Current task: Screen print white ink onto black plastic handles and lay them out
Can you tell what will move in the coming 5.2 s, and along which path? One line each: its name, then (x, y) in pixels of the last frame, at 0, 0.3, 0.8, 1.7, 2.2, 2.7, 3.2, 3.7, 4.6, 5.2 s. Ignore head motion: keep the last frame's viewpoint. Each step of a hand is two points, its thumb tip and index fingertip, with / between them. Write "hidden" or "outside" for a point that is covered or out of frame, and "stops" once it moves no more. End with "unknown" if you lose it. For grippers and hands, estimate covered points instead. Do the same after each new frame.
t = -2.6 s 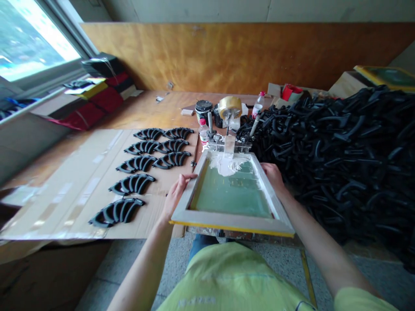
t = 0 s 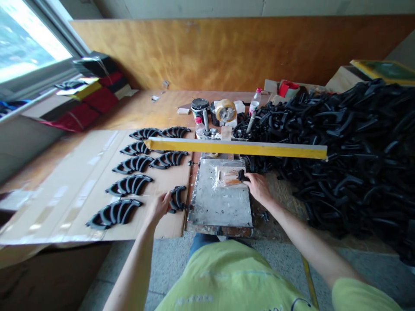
screen printing frame with green mesh: (233, 148) (236, 145) (229, 184) (224, 193) (225, 194) (235, 155) (211, 151) (211, 151) (228, 186) (224, 192)
small wooden squeegee: (226, 133) (226, 133) (226, 133) (226, 176) (224, 151) (228, 137) (228, 137) (228, 137) (228, 137) (224, 160)
black plastic handle: (243, 176) (224, 177) hidden hidden hidden (229, 176) (156, 218) (156, 216) (156, 211) (156, 211)
left hand: (174, 191)/(172, 200) (173, 143)/(187, 149) (179, 171)/(191, 173) (196, 193)/(196, 187) (191, 188)/(192, 182) (188, 157)/(199, 157) (165, 214)/(172, 218) unknown
right hand: (246, 182)/(244, 178) (225, 181)/(224, 179) (257, 163)/(251, 158) (231, 177)/(228, 180) (228, 157)/(224, 146) (234, 180)/(233, 176) (287, 174)/(281, 170) (289, 174)/(292, 171) (251, 168)/(246, 169) (230, 163)/(226, 161)

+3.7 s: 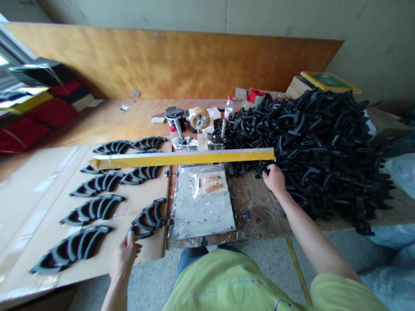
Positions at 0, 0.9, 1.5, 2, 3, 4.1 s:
screen printing frame with green mesh: (188, 157) (206, 192) (205, 198) (205, 199) (212, 157) (214, 151)
small wooden squeegee: (202, 141) (202, 141) (201, 166) (207, 184) (202, 140) (202, 140)
black plastic handle: (265, 170) hidden hidden hidden (209, 181) (123, 243)
right hand: (263, 172)/(265, 168) (227, 171)/(224, 172) (207, 168)/(204, 167) (211, 182)/(207, 186) (217, 178)/(216, 173) (238, 170)/(236, 168)

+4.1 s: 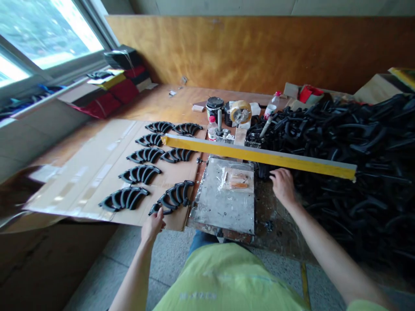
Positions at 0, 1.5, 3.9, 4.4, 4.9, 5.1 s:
black plastic handle: (270, 175) (236, 179) stops
nested row of black handles: (174, 197) (139, 192) hidden hidden hidden hidden
heap of black plastic handles: (347, 168) (347, 168) (367, 169) (374, 171) (381, 178) outside
left hand: (164, 207)/(164, 217) (168, 204)/(167, 201) (206, 190)/(204, 183) unknown
right hand: (270, 175)/(268, 173) (178, 196)/(181, 189) (368, 244)/(377, 252) (366, 235)/(373, 240) outside outside

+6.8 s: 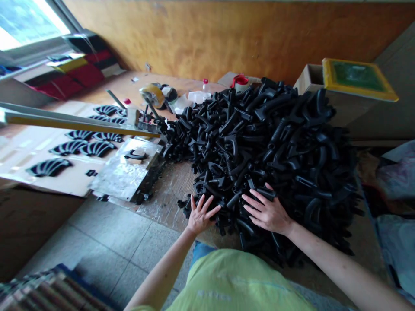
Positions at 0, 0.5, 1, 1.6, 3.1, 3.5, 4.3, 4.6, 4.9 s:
heap of black plastic handles: (266, 160) (254, 152) (255, 155) (246, 151) (268, 173) (273, 176) (207, 157) (210, 154) (216, 157)
left hand: (217, 220)/(221, 206) (204, 201)/(207, 193) (196, 189)/(196, 181) (187, 182)/(184, 171) (231, 221)/(236, 208) (241, 236)/(244, 229) (184, 197)/(191, 191) (217, 242)/(227, 241) (231, 231)/(237, 233)
right hand: (250, 213)/(242, 209) (229, 201)/(224, 198) (196, 174)/(196, 170) (194, 172)/(194, 170) (300, 213)/(301, 200) (307, 212)/(310, 198) (267, 216)/(275, 214) (255, 245)/(266, 244) (252, 248)/(259, 242)

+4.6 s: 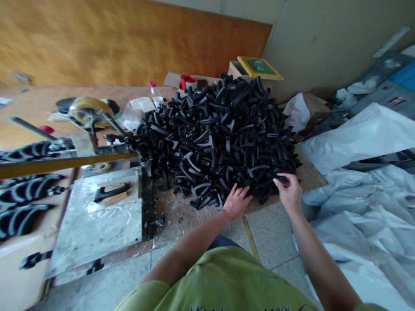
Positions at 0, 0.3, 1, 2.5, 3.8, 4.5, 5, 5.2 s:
screen printing frame with green mesh: (68, 162) (68, 162) (68, 162) outside (68, 220) (67, 222) outside outside
small wooden squeegee: (82, 145) (82, 145) (82, 145) (82, 145) (77, 177) (25, 214) outside outside
black plastic handle: (112, 192) (112, 192) (112, 192) hidden hidden hidden hidden (78, 199)
heap of black plastic handles: (217, 141) (225, 140) (242, 142) (133, 155) stops
left hand: (247, 204)/(253, 198) (250, 192)/(254, 191) (221, 199)/(219, 195) outside/(14, 222) (39, 232)/(58, 218) (34, 233)/(54, 219) outside outside
right hand: (276, 178)/(279, 175) (274, 183)/(274, 178) (256, 169)/(252, 168) (110, 156)/(107, 146) (105, 175)/(106, 175) (92, 199)/(90, 202) (113, 148)/(118, 143) (122, 178)/(126, 174)

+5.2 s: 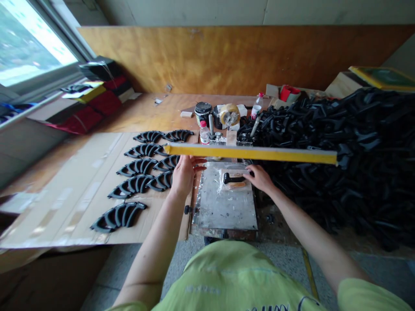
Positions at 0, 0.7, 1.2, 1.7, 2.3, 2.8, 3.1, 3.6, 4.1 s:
screen printing frame with green mesh: (246, 154) (242, 152) (242, 152) (242, 152) (242, 152) (246, 152) (245, 162) (230, 194) (229, 194)
small wooden squeegee: (231, 137) (231, 137) (231, 137) (231, 137) (231, 137) (231, 137) (231, 137) (231, 154) (232, 179)
black plastic handle: (234, 179) (181, 207) (189, 216) stops
black plastic handle: hidden hidden hidden (262, 184) (233, 178) (229, 179) (231, 178) hidden hidden
left hand: (186, 150)/(196, 148) (183, 207)/(181, 215) (195, 173)/(194, 180) (204, 189)/(201, 195) (193, 167)/(193, 170) (184, 145)/(194, 153) (189, 153)/(197, 154) (203, 194)/(200, 186) (203, 194)/(202, 190)
right hand: (250, 171)/(250, 168) (281, 183)/(281, 179) (257, 181)/(253, 181) (261, 190)/(261, 183) (235, 183)/(231, 177) (231, 182)/(227, 180) (241, 179)/(236, 178) (234, 158)/(231, 148) (235, 181)/(232, 184)

